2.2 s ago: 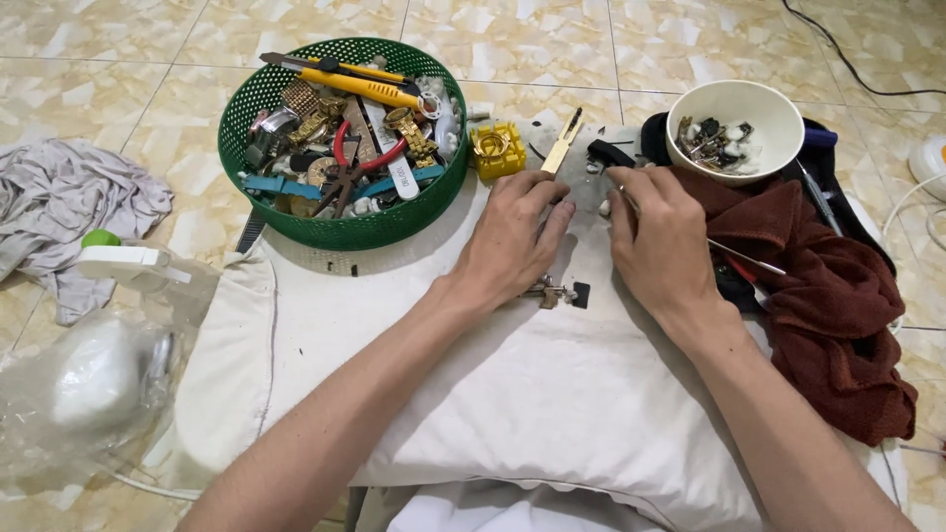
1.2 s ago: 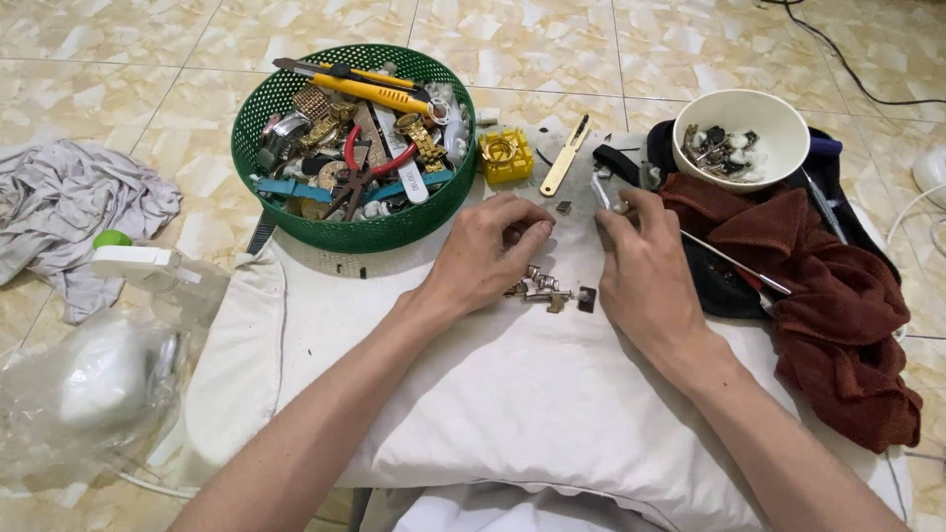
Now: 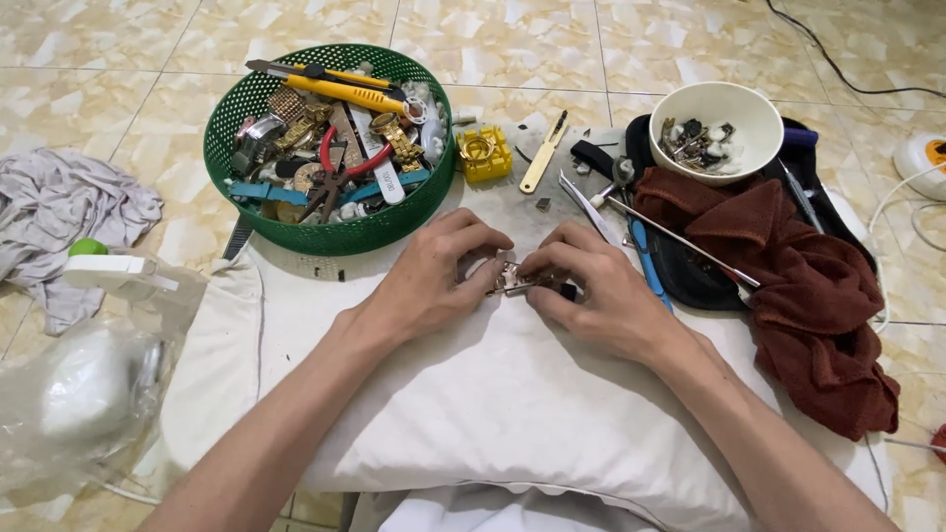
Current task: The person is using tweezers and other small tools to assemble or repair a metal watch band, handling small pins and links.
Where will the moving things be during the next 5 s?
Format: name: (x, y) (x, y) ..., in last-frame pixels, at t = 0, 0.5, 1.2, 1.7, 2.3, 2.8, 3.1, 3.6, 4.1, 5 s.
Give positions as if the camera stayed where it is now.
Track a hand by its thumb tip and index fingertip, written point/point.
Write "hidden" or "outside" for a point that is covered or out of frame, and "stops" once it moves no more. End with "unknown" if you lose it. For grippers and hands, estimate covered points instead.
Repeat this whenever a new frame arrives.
small metal watch clasp piece: (516, 288) (516, 296) (513, 300) (523, 259) (491, 212) (487, 214) (487, 212) (494, 212) (524, 241) hidden
left hand: (502, 260)/(510, 249) (506, 245)/(512, 241) (505, 226)/(514, 222) (527, 248)/(525, 239) (479, 216)/(480, 210) (489, 218)/(489, 217) (492, 223)/(496, 223) (501, 228)/(508, 228) (523, 239)/(530, 228) (499, 203)/(515, 188)
right hand: (531, 294)/(521, 272) (529, 296)/(527, 288) (525, 303)/(526, 299) (535, 259)/(527, 251) (531, 278)/(523, 254) (505, 280)/(502, 268) (498, 285)/(496, 268) (517, 278)/(510, 263) (538, 249)/(538, 225) (575, 221)/(569, 216)

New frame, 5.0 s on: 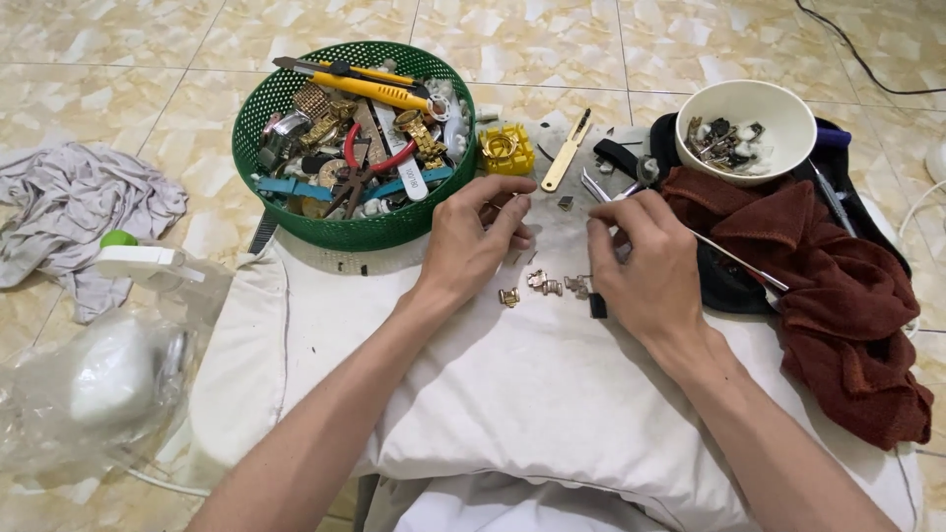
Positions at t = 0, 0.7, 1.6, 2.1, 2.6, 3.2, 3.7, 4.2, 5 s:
cream-handled flat tool: (566, 151) (566, 151) (566, 151) (566, 151) (566, 151) (566, 151) (568, 129) (565, 152) (565, 152)
left hand: (523, 200)/(539, 186) (519, 198)/(528, 188) (527, 202)/(527, 152) (522, 212)/(528, 184) (514, 212)/(519, 198) (501, 218)/(495, 177) (505, 216)/(502, 156) (500, 216)/(498, 149) (530, 217)/(535, 219)
right hand: (599, 219)/(593, 214) (587, 233)/(597, 212) (569, 242)/(563, 235) (570, 241)/(567, 233) (571, 231)/(565, 221) (519, 211)/(507, 173) (521, 200)/(514, 149) (554, 258)/(551, 224) (595, 245)/(612, 228)

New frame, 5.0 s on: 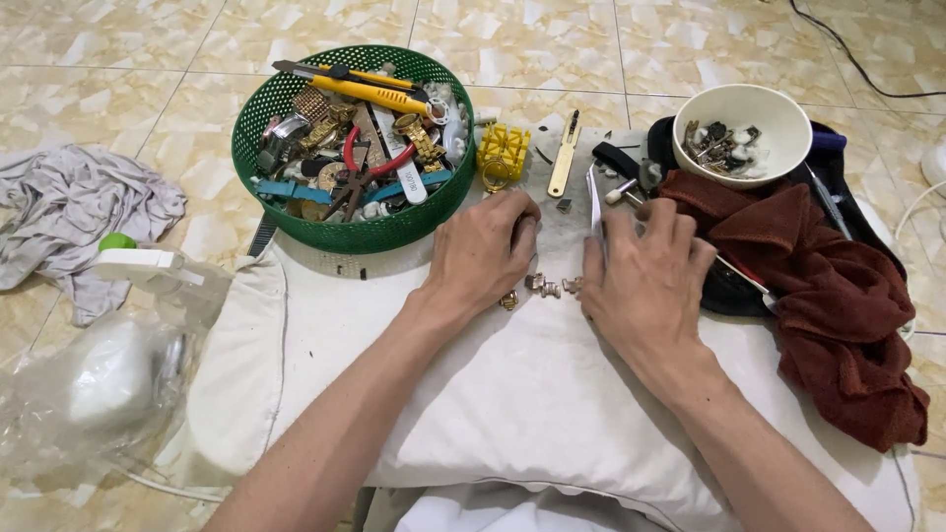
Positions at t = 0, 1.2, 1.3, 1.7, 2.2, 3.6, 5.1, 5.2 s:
silver metal tweezers: (596, 207) (594, 192) (592, 204) (567, 214) (619, 182) (624, 172) stops
left hand: (528, 220)/(534, 222) (527, 221)/(536, 221) (527, 221)/(536, 221) (528, 223)/(536, 221) (526, 223)/(535, 222) (528, 210)/(540, 200) (536, 218)/(542, 214) (536, 218)/(541, 213)
right hand: (594, 248)/(610, 230) (605, 228)/(598, 214) (619, 220)/(608, 205) (580, 232)/(592, 225) (621, 219)/(623, 212) (588, 319)/(585, 301) (674, 192)/(670, 187) (673, 196)/(670, 190)

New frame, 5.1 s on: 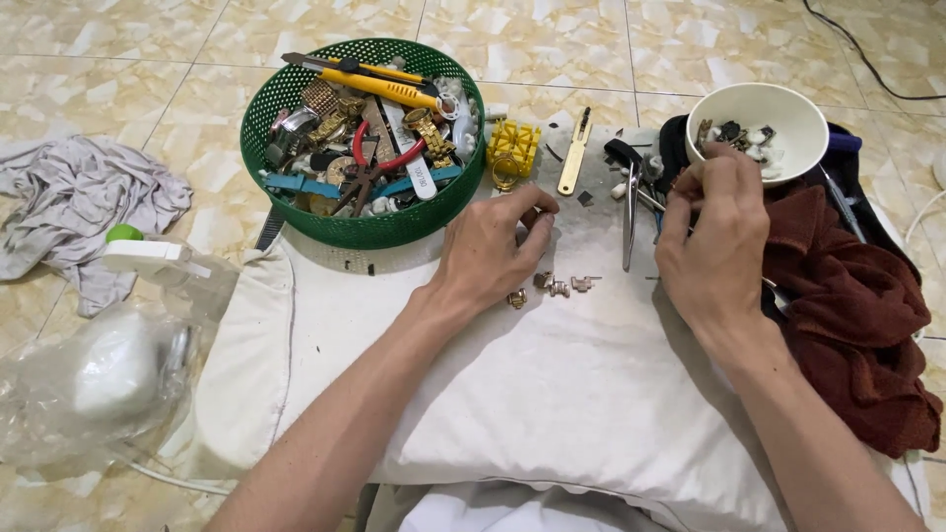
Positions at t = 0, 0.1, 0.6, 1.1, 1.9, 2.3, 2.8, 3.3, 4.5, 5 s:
small black sandpaper square: hidden hidden (610, 222) (592, 221) (564, 218) (568, 214) (570, 214) (566, 214) (572, 212) (574, 215)
small metal watch clasp piece: hidden hidden hidden (557, 204) (560, 226) (564, 223) stops
left hand: (547, 216)/(553, 212) (548, 216)/(553, 211) (556, 211)/(563, 197) (550, 210)/(562, 198) (555, 216)/(567, 203) (558, 216)/(570, 201) (559, 210)/(568, 198) (554, 213)/(566, 199) (568, 207)/(570, 193) (568, 214)/(574, 198)
right hand: (689, 192)/(685, 187) (688, 196)/(686, 190) (621, 220)/(623, 202) (623, 218)/(609, 202) (577, 215)/(570, 202) (577, 214)/(576, 202) (576, 217)/(579, 196) (575, 215)/(576, 200) (575, 214)/(578, 198) (579, 217)/(591, 195)

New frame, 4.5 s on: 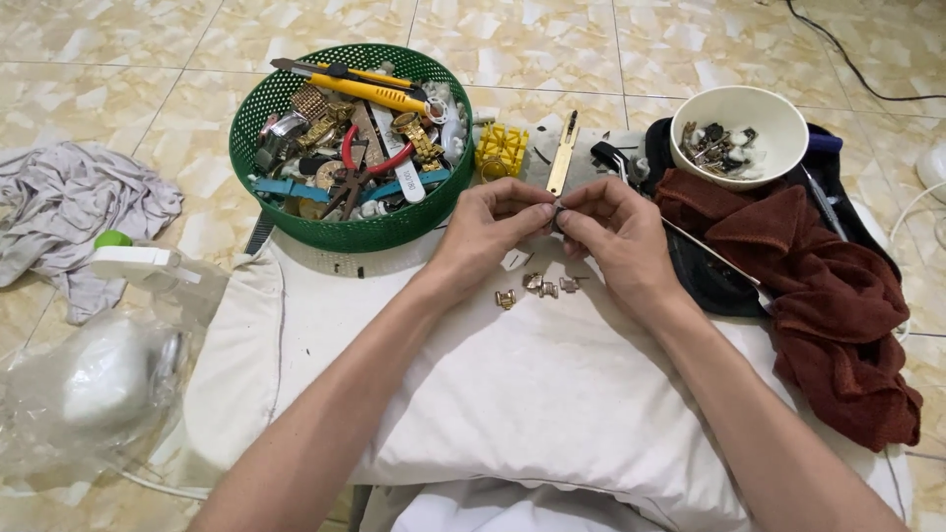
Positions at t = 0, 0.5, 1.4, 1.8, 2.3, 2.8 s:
right hand: (562, 217)/(564, 201) (565, 219)/(577, 198) (566, 221)/(577, 206) (557, 228)/(565, 205) (562, 224)/(573, 214) (568, 221)/(587, 212)

